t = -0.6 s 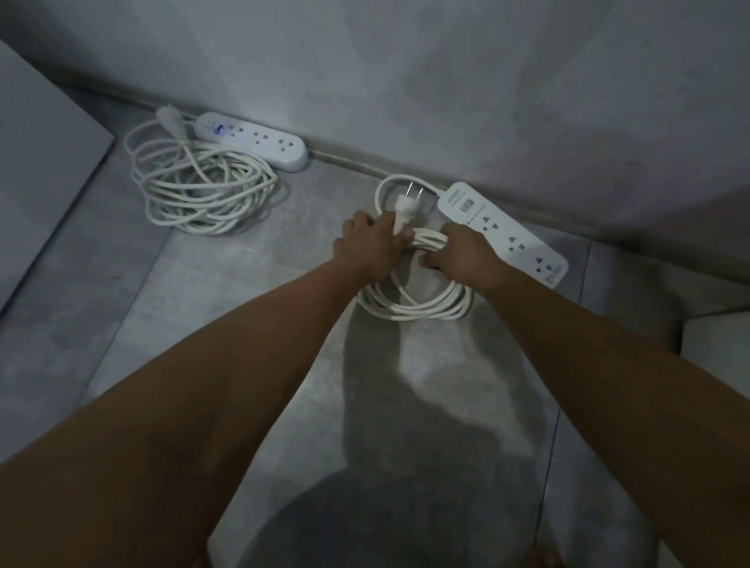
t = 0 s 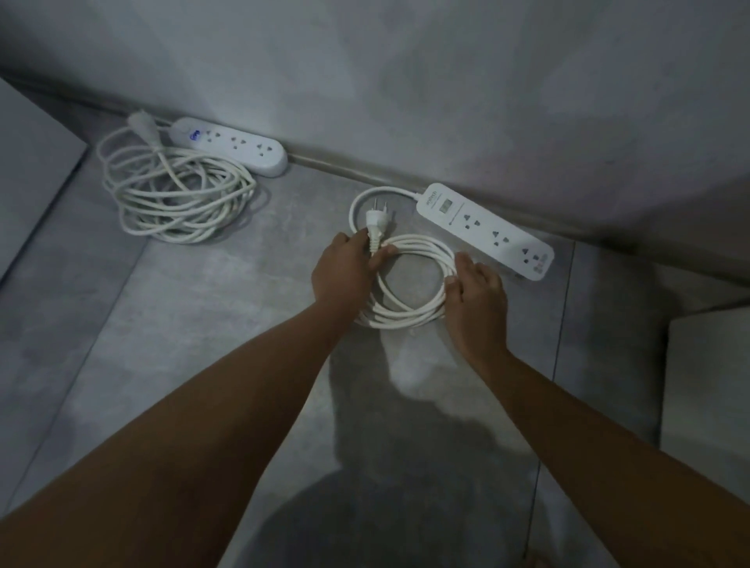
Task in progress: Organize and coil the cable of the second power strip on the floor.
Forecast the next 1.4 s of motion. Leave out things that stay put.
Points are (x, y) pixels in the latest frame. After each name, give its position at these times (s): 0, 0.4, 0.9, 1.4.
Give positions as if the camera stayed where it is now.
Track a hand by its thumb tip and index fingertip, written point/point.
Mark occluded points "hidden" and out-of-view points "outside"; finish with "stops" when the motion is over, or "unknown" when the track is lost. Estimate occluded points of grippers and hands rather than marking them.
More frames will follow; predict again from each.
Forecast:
left hand: (392, 243)/(372, 246) (389, 244)/(361, 245) (376, 262)/(343, 242) (308, 270)/(292, 234)
right hand: (452, 280)/(460, 258) (456, 259)/(451, 243) (427, 293)/(442, 260) (374, 260)/(395, 222)

